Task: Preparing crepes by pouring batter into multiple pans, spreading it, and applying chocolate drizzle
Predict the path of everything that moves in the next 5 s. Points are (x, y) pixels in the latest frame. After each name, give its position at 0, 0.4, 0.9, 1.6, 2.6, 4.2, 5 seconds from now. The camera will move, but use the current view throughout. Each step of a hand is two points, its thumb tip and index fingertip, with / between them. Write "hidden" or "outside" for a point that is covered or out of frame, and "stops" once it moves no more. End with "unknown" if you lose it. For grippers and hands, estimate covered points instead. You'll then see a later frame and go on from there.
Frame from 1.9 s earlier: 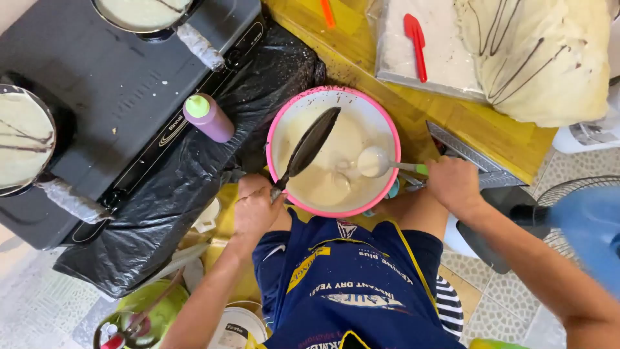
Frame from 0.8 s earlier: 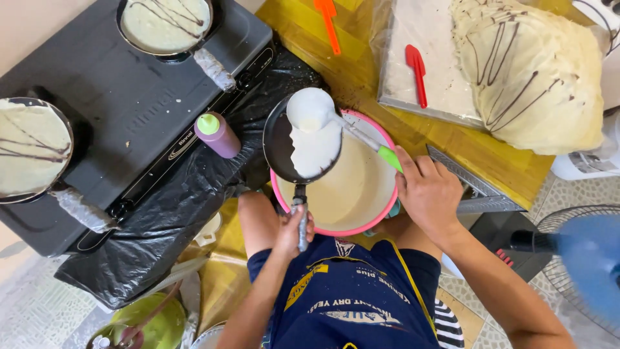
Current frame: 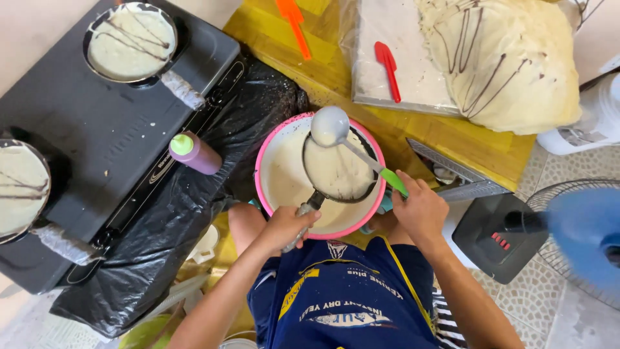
black crepe pan with wrapped handle: (340, 165) (343, 157) (317, 159) (307, 165) (163, 103) hidden (7, 189)
black crepe pan with wrapped handle: (17, 190) (17, 190) (17, 190) (17, 190) outside (490, 13) (113, 201)
ladle with green handle: (360, 154) (365, 145) (382, 143) (353, 216) hidden (372, 217) (372, 217)
crepe with chocolate stripes: hidden hidden hidden hidden (166, 102) hidden (9, 189)
left hand: (318, 214)/(309, 227) (319, 223)/(318, 235) (299, 218)/(289, 228) (263, 219)/(265, 222) (185, 197)/(197, 198) (217, 224)/(215, 221) (183, 278)/(181, 288)
right hand: (394, 192)/(398, 173) (403, 187)/(407, 165) (411, 182)/(418, 167) (360, 231)/(369, 220) outside (508, 97)/(523, 62) (209, 174)/(222, 127)

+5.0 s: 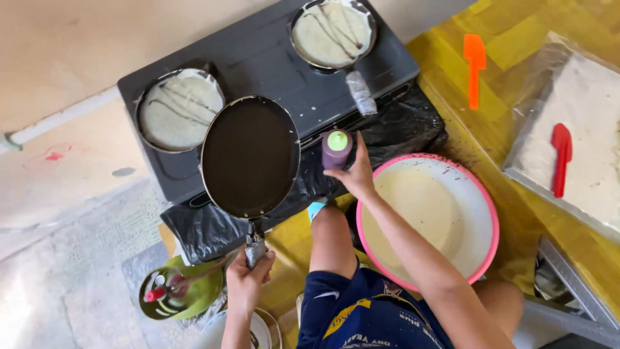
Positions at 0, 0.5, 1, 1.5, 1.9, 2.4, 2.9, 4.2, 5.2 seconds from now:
black crepe pan with wrapped handle: (250, 157) (379, 204) (464, 237) (296, 152) (292, 172) (412, 205) (425, 194) (466, 207) (476, 220)
ladle with green handle: (457, 289) (457, 289) (457, 289) (457, 289) (457, 273) (457, 255) (494, 250) (498, 220) (528, 234)
chocolate squeeze bottle with green cap: (336, 151) (441, 248) (532, 273) (414, 167) (373, 157) (328, 145) stops
left hand: (275, 254)/(269, 261) (349, 263)/(343, 278) (413, 280)/(401, 296) (310, 253)/(312, 266) (302, 274)/(301, 278) (366, 247)/(348, 256) (376, 227)/(359, 233) (421, 227)/(412, 246) (414, 264)/(403, 276)
right hand: (327, 170)/(359, 134) (419, 258)/(434, 221) (511, 292)/(526, 266) (395, 176)/(421, 151) (346, 177)/(358, 156) (484, 279)/(482, 280) (543, 292)/(543, 274) (533, 284)/(543, 264) (556, 299)/(577, 284)

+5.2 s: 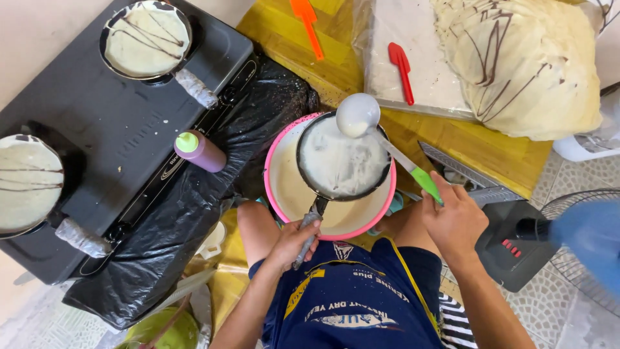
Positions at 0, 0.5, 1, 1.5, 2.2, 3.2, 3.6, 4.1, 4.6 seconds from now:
black crepe pan with wrapped handle: (343, 157) (334, 166) (320, 157) (301, 159) (150, 37) (151, 50) stops
black crepe pan with wrapped handle: (146, 40) (146, 40) (146, 40) (141, 38) (371, 52) (524, 13) (236, 87) (118, 207) (347, 182)
ladle with green handle: (389, 148) (369, 206) (361, 213) (380, 220) stops
chocolate squeeze bottle with green cap: (200, 151) (200, 151) (200, 151) (200, 151) (200, 151) (200, 151) (200, 151) (218, 141) (393, 193)
left hand: (319, 219)/(318, 233) (281, 215)/(270, 222) (288, 214)/(276, 221) (303, 216)/(298, 233) (187, 80)/(204, 89) (264, 139)/(288, 143) (312, 187)/(303, 179) (183, 282)/(191, 294) (326, 238)/(321, 253)
right hand: (427, 191)/(433, 171) (395, 220)/(392, 217) (375, 226)/(381, 213) (189, 85)/(197, 93) (422, 131)/(396, 127) (524, 110)/(550, 78) (307, 199)/(306, 186) (215, 154)/(228, 122) (381, 205)/(392, 176)

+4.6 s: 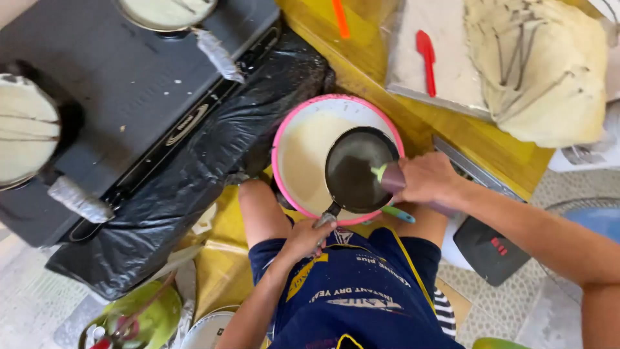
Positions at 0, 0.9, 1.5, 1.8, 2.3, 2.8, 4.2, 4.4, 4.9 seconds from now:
black crepe pan with wrapped handle: (362, 170) (175, 136) (272, 145) (320, 154) (320, 140) (303, 127) (383, 145) (378, 143) (358, 159)
ladle with green handle: (395, 212) (395, 212) (386, 209) (377, 187) (394, 173) (368, 123) (409, 140) (413, 134) (375, 199)
chocolate squeeze bottle with green cap: (407, 184) (292, 118) (211, 124) stops
left hand: (334, 224)/(327, 238) (231, 230)/(233, 240) (276, 227)/(270, 242) (296, 209)/(282, 221) (293, 193)/(281, 203) (287, 175)/(287, 194) (342, 209)/(338, 220) (336, 208)/(328, 219) (295, 209)/(289, 207)
right hand: (394, 196)/(406, 167) (278, 132)/(291, 100) (363, 199)/(368, 190) (405, 196)/(404, 195) (444, 195)/(438, 180) (423, 162)/(413, 143) (445, 189)/(450, 165) (442, 184)/(449, 164) (392, 215)/(393, 215)

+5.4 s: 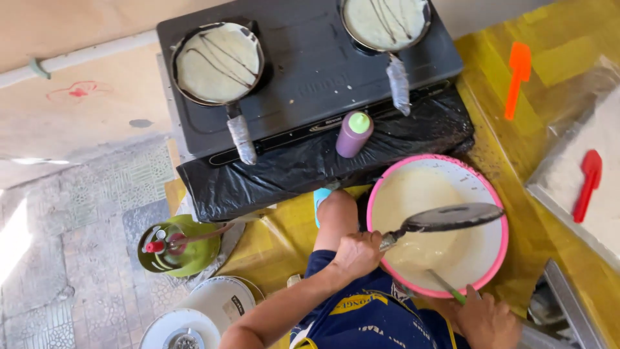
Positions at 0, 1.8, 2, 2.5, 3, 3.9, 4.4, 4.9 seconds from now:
black crepe pan with wrapped handle: (218, 65) outside outside outside (252, 135) (458, 244) (359, 152) (315, 95)
black crepe pan with wrapped handle: (452, 217) hidden hidden hidden (231, 73) stops
ladle with green handle: (446, 286) (478, 302) stops
chocolate squeeze bottle with green cap: (355, 134) (355, 134) (355, 134) (355, 134) (355, 134) (507, 322) (485, 215) hidden
right hand: (450, 299)/(461, 287) outside outside (584, 260)/(569, 259) (362, 172)/(389, 149) (484, 313)/(499, 290) (466, 216)/(494, 191) (387, 174)/(403, 147)

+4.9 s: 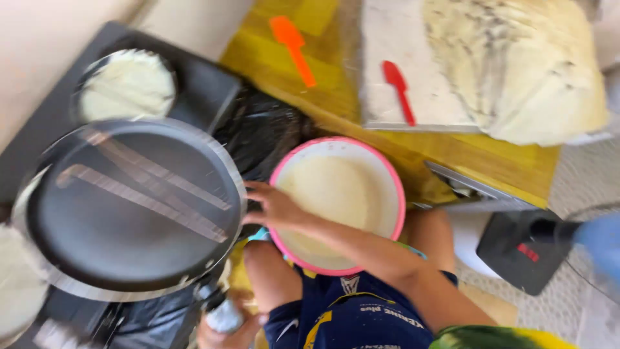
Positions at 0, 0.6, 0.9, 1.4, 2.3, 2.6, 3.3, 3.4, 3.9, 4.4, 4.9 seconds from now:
black crepe pan with wrapped handle: (131, 208) outside outside outside (308, 151) (297, 202) (317, 194) (319, 191) (292, 180) (347, 187) (359, 191)
ladle with green handle: (415, 252) hidden hidden hidden (384, 239) (375, 227) (377, 217) (362, 211) (345, 184) (370, 203) (413, 186)
crepe with chocolate stripes: (499, 82) (494, 81) (511, 67) (514, 54) (499, 80) stops
left hand: (263, 312)/(249, 307) (465, 72)/(453, 60) (483, 56)/(472, 38) (490, 48)/(483, 28) (314, 233)/(304, 239) (291, 268)/(281, 281) (303, 245)/(304, 261) (304, 242)/(307, 259) (297, 246)/(310, 259) (336, 226)/(338, 243) (342, 262)/(338, 272)
right hand: (249, 218)/(244, 184) (500, 55)/(504, 46) (503, 54)/(503, 49) (525, 38)/(528, 23) (383, 251)/(389, 233) (402, 228)/(400, 231) (440, 230)/(433, 211) (430, 226)/(422, 209) (417, 208)/(408, 190) (428, 228)/(424, 206) (451, 226)/(453, 201)

